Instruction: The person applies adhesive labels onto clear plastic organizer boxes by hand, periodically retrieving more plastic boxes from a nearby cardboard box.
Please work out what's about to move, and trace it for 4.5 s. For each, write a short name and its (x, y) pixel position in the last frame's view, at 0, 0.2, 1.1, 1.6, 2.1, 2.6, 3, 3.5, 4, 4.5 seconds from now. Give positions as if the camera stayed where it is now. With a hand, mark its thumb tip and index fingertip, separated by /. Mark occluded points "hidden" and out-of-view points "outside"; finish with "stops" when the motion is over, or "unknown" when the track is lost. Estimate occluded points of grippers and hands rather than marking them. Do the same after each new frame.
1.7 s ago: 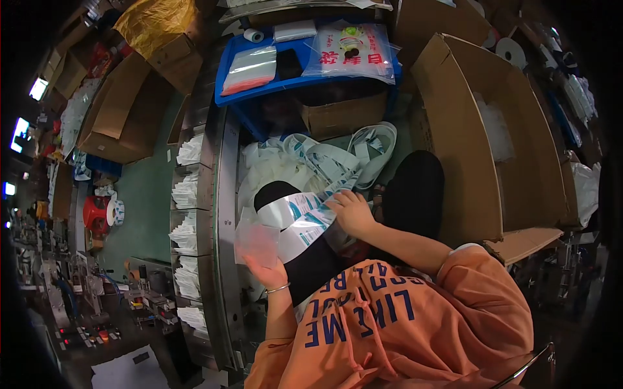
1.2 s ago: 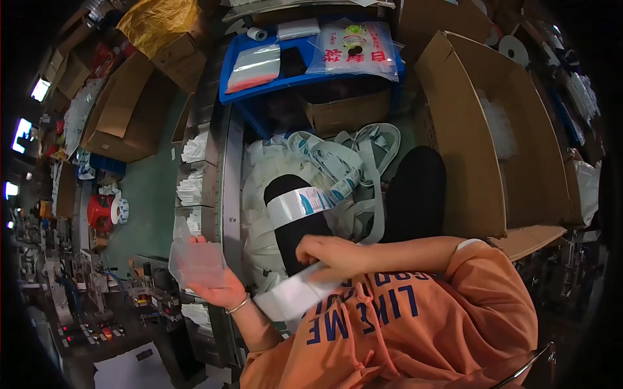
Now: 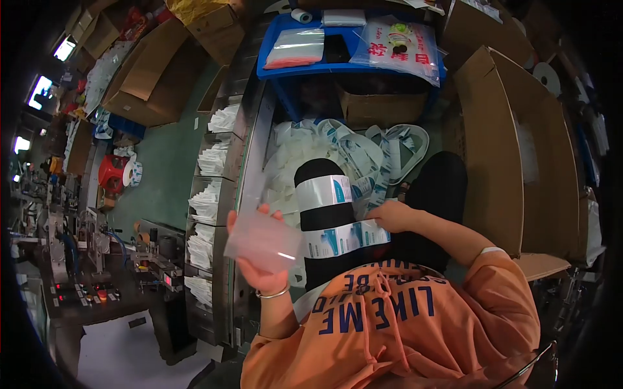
clear plastic box: (263, 241) (298, 223) (291, 201) (288, 201) (323, 188) stops
blue and white front label: hidden hidden (346, 233) (358, 242) (362, 203) (325, 193) hidden hidden hidden (323, 194)
left hand: (231, 264)/(232, 215) (272, 242)/(272, 209) (269, 212)/(281, 192) (268, 210)/(279, 192) (290, 184)/(297, 172) (288, 185)/(300, 173) (289, 186)/(301, 174) (288, 186)/(299, 173) (290, 187)/(299, 172) (283, 191)/(286, 175)
right hand: (372, 224)/(362, 220) (368, 208)/(358, 195) (339, 220)/(329, 219) (374, 247)/(373, 246) (363, 188)/(367, 180) (320, 193)/(323, 177) unknown

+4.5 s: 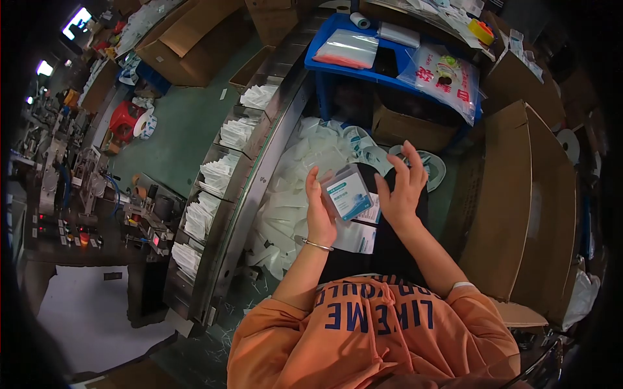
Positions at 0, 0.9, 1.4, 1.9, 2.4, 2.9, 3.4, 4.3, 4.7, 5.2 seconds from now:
clear plastic box: (346, 193) (327, 176) (326, 177) (328, 184) (329, 181) (335, 189) (322, 216) (275, 285) (348, 334) hidden
blue and white front label: (349, 196) (333, 180) (331, 180) (321, 185) (327, 184) (332, 200) hidden hidden hidden hidden
teal and white back label: hidden (366, 206) (366, 206) (366, 206) (397, 219) (411, 213) (354, 218) (287, 298) hidden hidden
left hand: (312, 182)/(316, 167) (295, 170)/(297, 155) (294, 171)/(297, 158) (293, 177)/(317, 166) (291, 179)/(316, 169) (296, 173)/(316, 158) (290, 185)/(325, 165) (247, 256)/(276, 246) (282, 319)/(311, 268) outside
right hand: (374, 178)/(387, 159) (378, 225)/(375, 220) (374, 196)/(371, 190) (360, 196)/(351, 193) (409, 227)/(409, 222) (418, 193)/(423, 183) (351, 207)/(358, 195) (281, 333)/(285, 293) (336, 344)/(363, 353) (546, 239)/(562, 229)

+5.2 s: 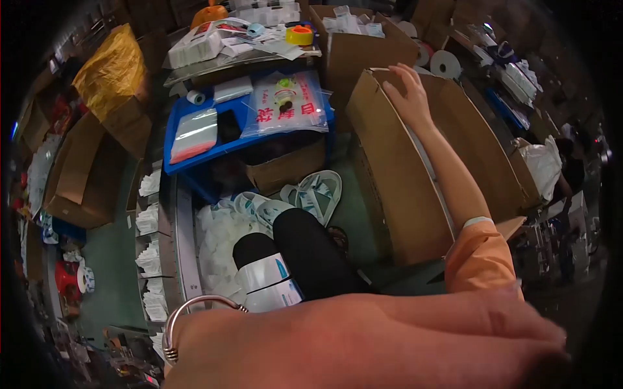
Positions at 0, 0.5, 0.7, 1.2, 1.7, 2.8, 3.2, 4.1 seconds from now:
stack of clear plastic boxes: hidden hidden hidden hidden hidden (289, 170) (211, 267) (202, 278)
clear plastic box: hidden hidden hidden hidden hidden hidden (268, 295) (233, 299)
left hand: outside/(422, 333) (407, 323)/(442, 225) (452, 254)/(462, 170) (449, 186)/(444, 123) (503, 267)/(515, 79) (284, 225)/(217, 211) (216, 298)/(237, 271) (200, 297)/(210, 273)
right hand: (383, 85)/(389, 68) (443, 160)/(447, 156) (437, 182)/(443, 178) (363, 200)/(362, 200) (384, 164)/(384, 164) (378, 127)/(365, 87) (293, 193)/(281, 187) (262, 285)/(255, 286)

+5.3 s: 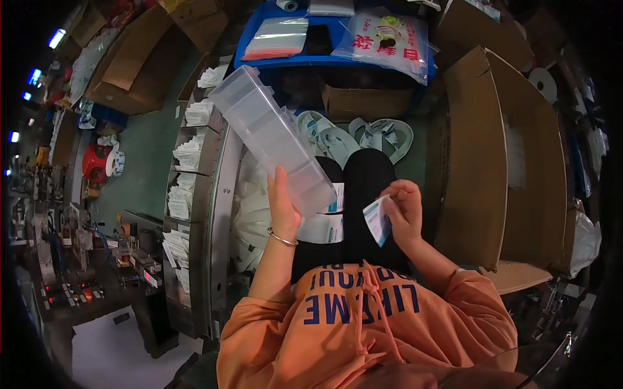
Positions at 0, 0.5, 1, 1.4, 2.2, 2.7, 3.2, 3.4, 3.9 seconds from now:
stack of clear plastic boxes: (274, 141) (282, 144) (283, 130) (281, 152) (294, 151) (294, 148) (292, 149) stops
clear plastic box: (310, 189) (329, 177) (326, 158) (329, 179) (331, 196) stops
blue and white front label: (378, 220) hidden hidden hidden (363, 192) (336, 194) stops
left hand: (269, 169)/(280, 158) (285, 163)/(303, 158) (277, 144)/(303, 144) (287, 175)/(306, 165) (284, 177)/(302, 164) (287, 178)/(301, 168) stops
right hand: (382, 201)/(387, 191) (422, 192)/(419, 190) (421, 244)/(419, 243) (411, 216)/(408, 215) (358, 191)/(362, 174) (332, 194)/(337, 180) (328, 195)/(333, 182) stops

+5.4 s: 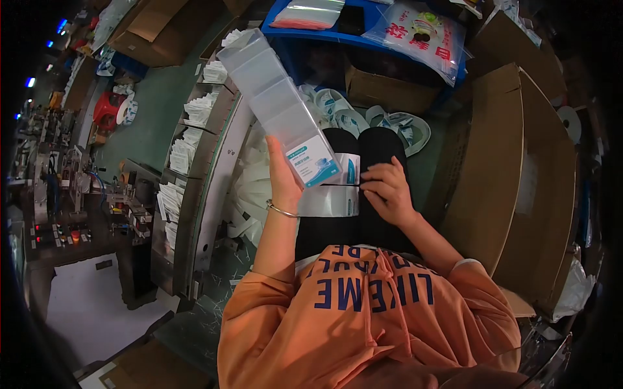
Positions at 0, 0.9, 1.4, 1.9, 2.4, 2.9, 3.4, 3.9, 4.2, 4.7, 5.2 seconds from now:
stack of clear plastic boxes: (278, 107) (277, 131) (253, 125) (271, 122) (269, 122) (271, 122) (252, 116) (309, 113) (178, 108) (302, 160) (276, 155)
clear plastic box: (311, 160) (301, 168) (279, 185) (295, 198) (295, 202) (295, 203) (283, 194) (370, 182) (395, 200) hidden hidden
blue and white front label: (313, 161) (289, 175) hidden hidden hidden hidden hidden hidden hidden hidden hidden
teal and white back label: (352, 170) (352, 170) (372, 191) (320, 196) (315, 197) (315, 197) (295, 192) (345, 193) hidden hidden hidden
left hand: (264, 136)/(286, 125) (264, 151)/(283, 134) (255, 147)/(281, 127) (282, 155)/(305, 136) (278, 158)/(307, 139) (275, 155)/(311, 138) (275, 158)/(302, 136) (265, 135)/(289, 97) (162, 139)/(187, 87) (283, 177)/(304, 162) (257, 171)/(283, 153)
right hand: (367, 192)/(365, 189) (341, 164)/(336, 159) (382, 167)/(382, 152) (316, 190)/(324, 170) (307, 198)/(319, 176) (302, 202)/(318, 178) (305, 235)/(317, 171) (363, 212)/(382, 164) (389, 229)/(414, 183) (430, 104)/(427, 88) (336, 190)/(324, 187)

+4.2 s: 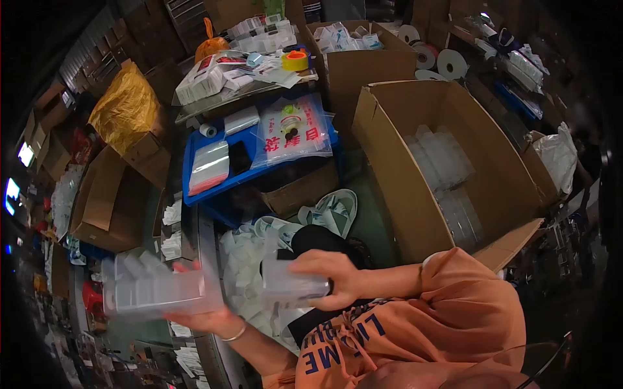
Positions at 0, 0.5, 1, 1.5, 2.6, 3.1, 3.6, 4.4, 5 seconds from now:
stack of clear plastic boxes: (159, 290) (257, 287) (241, 293) (240, 286) (246, 271) (245, 271) (243, 272) (239, 276) (236, 275)
blue and white front label: hidden hidden (301, 298) (333, 289) (278, 292) (278, 292) (278, 292) (257, 291) (260, 288)
left hand: (159, 310)/(157, 275) (251, 305)/(260, 287) (235, 310)/(245, 289) (237, 298)/(248, 285) (241, 289)/(250, 276) (240, 290)/(250, 275) (241, 290)/(247, 277) (228, 289)/(239, 271) (225, 288)/(242, 270)
right hand: (310, 298)/(292, 268) (300, 198)/(291, 190) (293, 293)/(284, 295) (339, 282)/(339, 278) (273, 293)/(269, 281) (274, 293)/(270, 282) (276, 292)/(272, 284) (285, 267)/(272, 268) (283, 271)/(276, 272)

